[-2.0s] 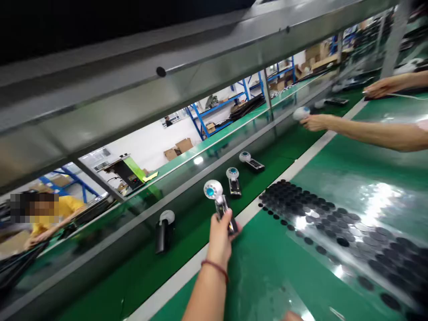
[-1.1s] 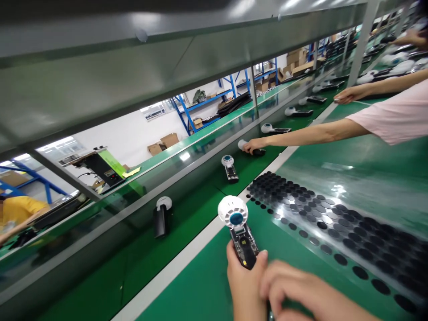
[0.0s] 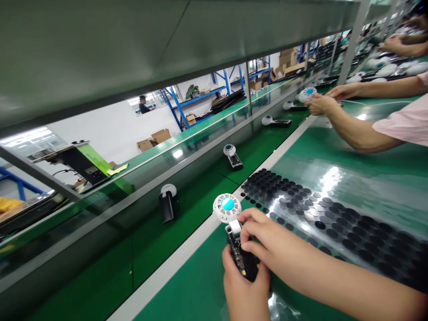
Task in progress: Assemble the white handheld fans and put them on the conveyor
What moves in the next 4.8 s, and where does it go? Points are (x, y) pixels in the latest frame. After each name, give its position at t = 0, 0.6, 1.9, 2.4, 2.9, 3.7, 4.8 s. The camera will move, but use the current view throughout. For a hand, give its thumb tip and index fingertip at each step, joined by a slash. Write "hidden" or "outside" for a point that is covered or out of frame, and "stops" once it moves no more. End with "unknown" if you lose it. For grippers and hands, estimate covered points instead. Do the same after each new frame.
white handheld fan: (236, 235) (236, 236) (130, 227) (325, 105) stops
white handheld fan: (167, 202) (167, 202) (167, 202) (197, 173) (235, 252) (261, 276) (253, 261)
left hand: (256, 254)/(238, 243) (257, 256)/(237, 244) (169, 201)/(169, 203) (209, 172)/(204, 173) (220, 246)/(254, 257) (236, 263)/(260, 267) (245, 266)/(257, 258)

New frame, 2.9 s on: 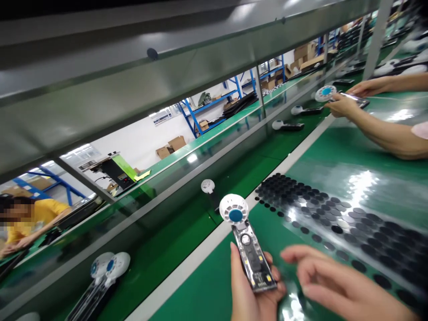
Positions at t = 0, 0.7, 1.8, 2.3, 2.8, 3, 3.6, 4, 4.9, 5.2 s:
white handheld fan: (247, 243) (268, 261) (263, 252) (258, 251) (257, 247) (255, 254) (252, 255) (252, 254) (263, 261) (261, 261)
left hand: (236, 244)/(267, 255) (251, 259)/(274, 265) (260, 262)/(272, 257) unknown
right hand: (296, 288)/(306, 300) (263, 247)/(266, 254) (267, 255)/(273, 268) (267, 257)/(270, 266) (265, 258)/(258, 232) (264, 255)/(258, 231) (268, 248)/(258, 236) (266, 254)/(257, 232) (272, 277)/(258, 247) (268, 272)/(262, 248)

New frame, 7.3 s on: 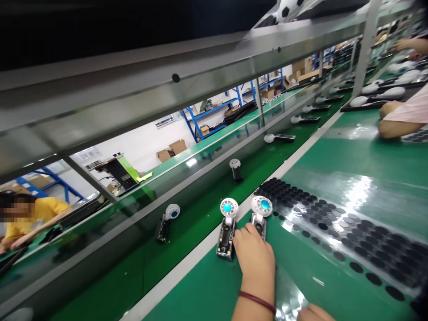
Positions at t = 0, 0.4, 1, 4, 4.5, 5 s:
white handheld fan: (259, 219) (258, 226) (263, 220) hidden (194, 197) (194, 197)
white handheld fan: (167, 223) (167, 223) (167, 223) (167, 223) (221, 166) (246, 219)
left hand: (261, 243)/(255, 233) (263, 234)/(261, 230) (281, 248)/(261, 241) (198, 192)/(191, 188) (218, 175)/(219, 177) (248, 235)/(238, 228)

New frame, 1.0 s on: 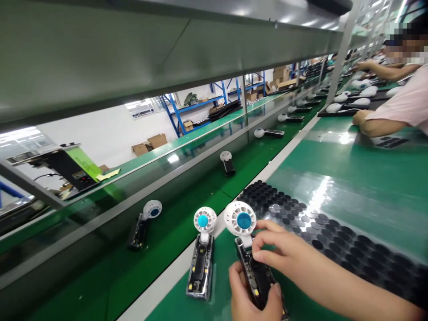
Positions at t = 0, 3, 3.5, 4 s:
white handheld fan: (252, 254) hidden (152, 213) (152, 213)
white handheld fan: (144, 225) (144, 225) (195, 176) (226, 298)
left hand: (269, 279)/(243, 266) (169, 197)/(161, 192) (195, 176)/(197, 178) (230, 272)/(216, 255)

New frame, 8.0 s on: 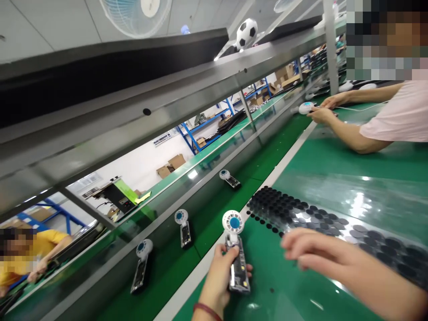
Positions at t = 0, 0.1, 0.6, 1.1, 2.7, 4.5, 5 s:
white handheld fan: (236, 251) (245, 259) (242, 254) (245, 255) (235, 253) (175, 237) (175, 237)
white handheld fan: (183, 227) (183, 227) (183, 227) (183, 227) (183, 227) (221, 249) (236, 264)
left hand: (237, 244)/(236, 249) (249, 250)/(243, 249) (261, 269)/(236, 254) (268, 275)/(238, 257) (231, 265)/(235, 252) (217, 232)/(227, 233) (236, 255)/(235, 247)
right hand: (281, 256)/(281, 265) (255, 245)/(257, 252) (250, 253)/(250, 261) (259, 260)/(257, 268) (254, 273)/(236, 265) (255, 277)/(246, 263) unknown

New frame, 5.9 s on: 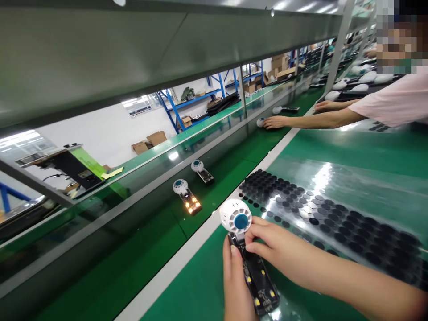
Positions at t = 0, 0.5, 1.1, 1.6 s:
white handheld fan: (249, 256) (248, 252) (245, 250) (239, 245)
black round sticker: hidden hidden (252, 249) (251, 235)
left hand: (233, 241)/(231, 232) (234, 244)/(234, 234) (229, 241)/(248, 241) (226, 241)/(251, 249)
right hand: (252, 242)/(254, 253) (255, 246)/(256, 252) (250, 238)/(259, 247) (265, 224)/(260, 233)

